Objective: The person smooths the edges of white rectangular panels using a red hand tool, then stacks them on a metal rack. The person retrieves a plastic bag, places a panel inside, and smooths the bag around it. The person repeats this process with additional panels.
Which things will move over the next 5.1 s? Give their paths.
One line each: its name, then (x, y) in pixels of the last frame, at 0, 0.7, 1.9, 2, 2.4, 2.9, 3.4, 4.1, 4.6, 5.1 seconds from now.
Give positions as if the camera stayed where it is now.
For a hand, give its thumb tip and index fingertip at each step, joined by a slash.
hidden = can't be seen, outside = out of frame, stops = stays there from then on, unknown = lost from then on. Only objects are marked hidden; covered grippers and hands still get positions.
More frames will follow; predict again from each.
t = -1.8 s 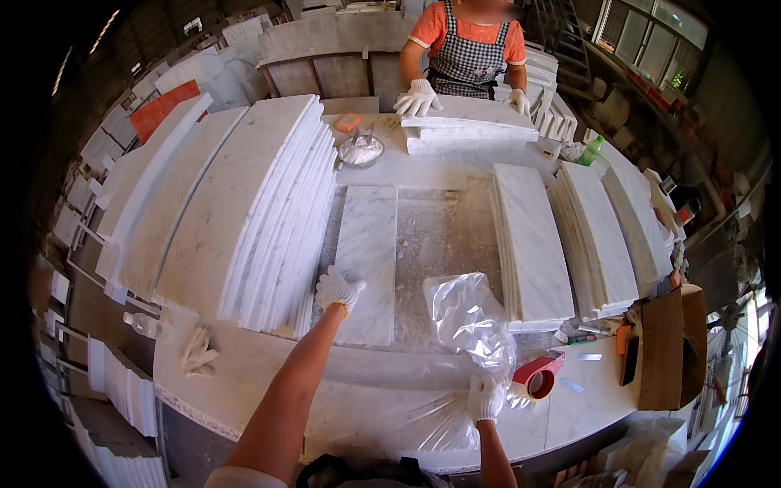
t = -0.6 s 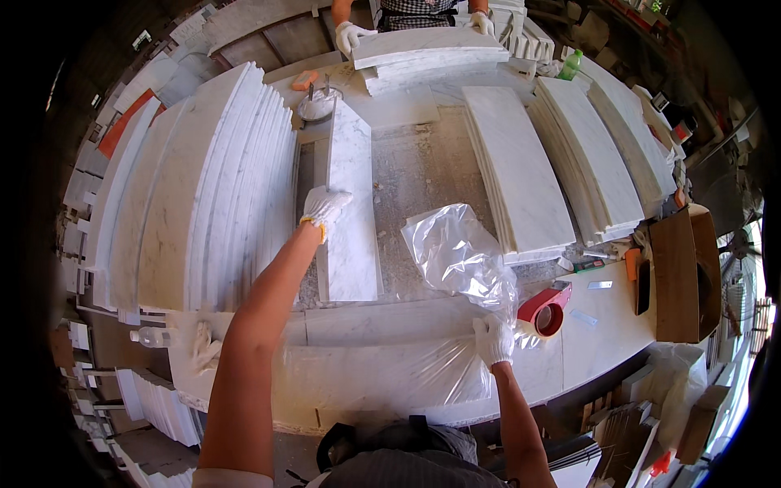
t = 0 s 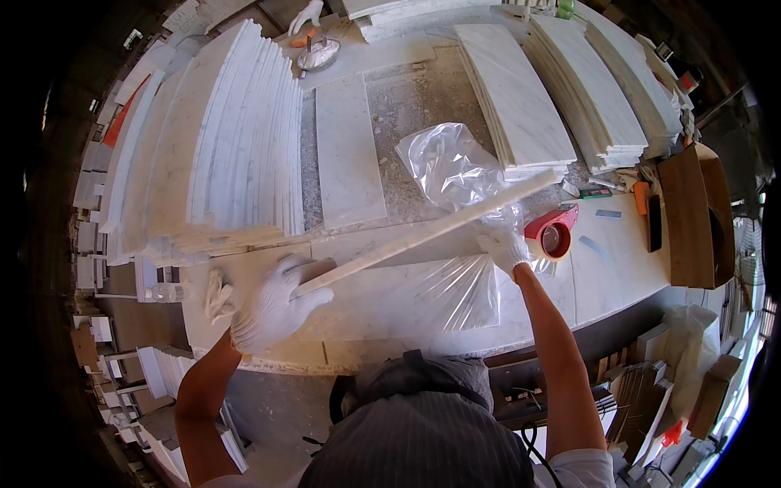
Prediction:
white marble panel: (421, 235) (395, 301) stops
white marble panel: (348, 149) (348, 149) (348, 149) (348, 149) (348, 149) (350, 143) (352, 144) (353, 148) (354, 132) (369, 132)
clear plastic bag: (461, 177) (469, 178) (474, 181) (477, 181) (472, 186) stops
left hand: (324, 296)/(325, 268) (372, 331)/(388, 316) (397, 334)/(401, 300) (396, 285)/(390, 252) (378, 177)/(331, 172) (374, 174)/(333, 175) (360, 174)/(322, 169) (344, 173)/(322, 190) (346, 145)/(344, 160) (365, 123)/(356, 131)
right hand: (480, 240)/(489, 244) (484, 238)/(493, 246) (487, 238)/(495, 250) (489, 239)/(497, 250) (488, 245)/(493, 254) (488, 246)/(489, 251) (479, 241)/(478, 234) (396, 224)/(395, 204) (396, 221)/(396, 202) (449, 285)/(442, 264)

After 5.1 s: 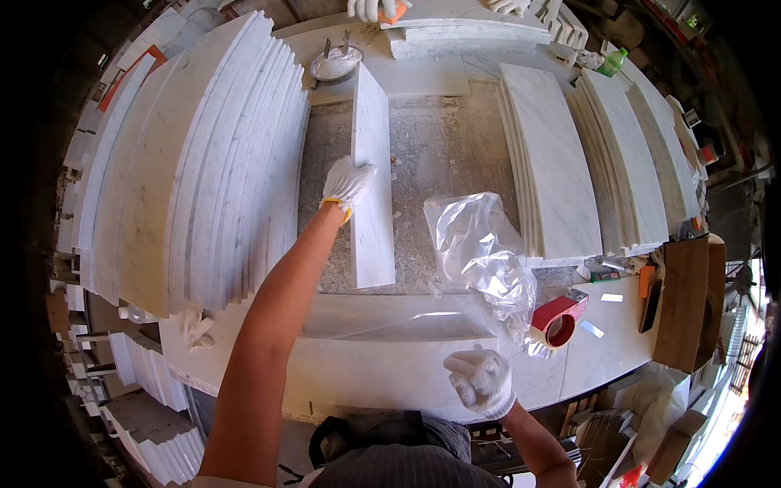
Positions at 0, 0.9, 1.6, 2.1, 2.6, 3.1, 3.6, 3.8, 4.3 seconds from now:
white marble panel: (373, 177) (368, 298) (394, 375) (390, 371) (381, 369) stops
clear plastic bag: (486, 256) (493, 267) (476, 247) (476, 244) stops
left hand: (371, 167)/(359, 171) (295, 375)/(292, 352) (347, 386)/(350, 375) (365, 351)/(357, 336) (478, 419)/(501, 390) (452, 397)/(473, 377) (422, 367)/(417, 337) (350, 347)/(331, 324) (284, 343)/(275, 332)
right hand: (450, 379)/(446, 361) (471, 319)/(496, 297) (477, 314)/(480, 311) (478, 311)/(479, 310) (478, 305)/(479, 303) (480, 305)/(483, 308) (476, 301)/(480, 310) (481, 296)/(482, 303) (486, 301)/(478, 306)

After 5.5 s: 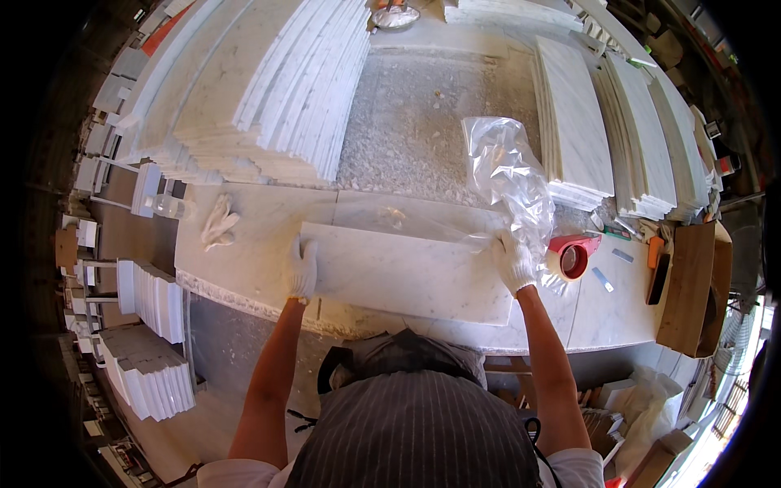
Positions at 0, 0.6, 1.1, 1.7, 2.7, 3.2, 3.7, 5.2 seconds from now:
white marble panel: (232, 63) (232, 63) (232, 63) (232, 63) (232, 63) (232, 63) (232, 63) (259, 49)
left hand: (312, 242)/(304, 235) (319, 247)/(296, 232) (328, 233)/(315, 213) (356, 235)/(341, 205) (442, 322)/(463, 302) (448, 349)/(461, 337) (343, 304)/(339, 279) (315, 38)/(286, 13)
right hand: (495, 241)/(495, 239) (511, 228)/(511, 218) (535, 232)/(522, 236) (531, 257)/(522, 261) (513, 332)/(517, 329) (472, 294)/(481, 269) (481, 299)/(495, 275) (478, 295)/(487, 269)

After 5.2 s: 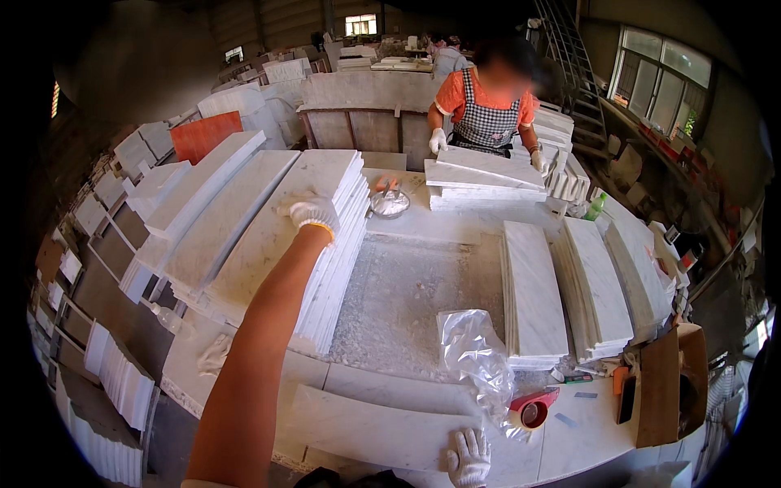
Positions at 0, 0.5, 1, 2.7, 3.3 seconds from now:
white marble panel: (283, 226) (293, 213) (277, 231) (389, 432) (395, 436)
left hand: (328, 229)/(308, 198) (313, 220)/(313, 201) (258, 205)/(270, 193) (407, 425)/(410, 403) (337, 399)/(321, 373)
right hand: (449, 449)/(457, 429) (452, 453)/(461, 435) (453, 450)/(459, 433) (477, 456)/(482, 444) (479, 456)/(484, 444)

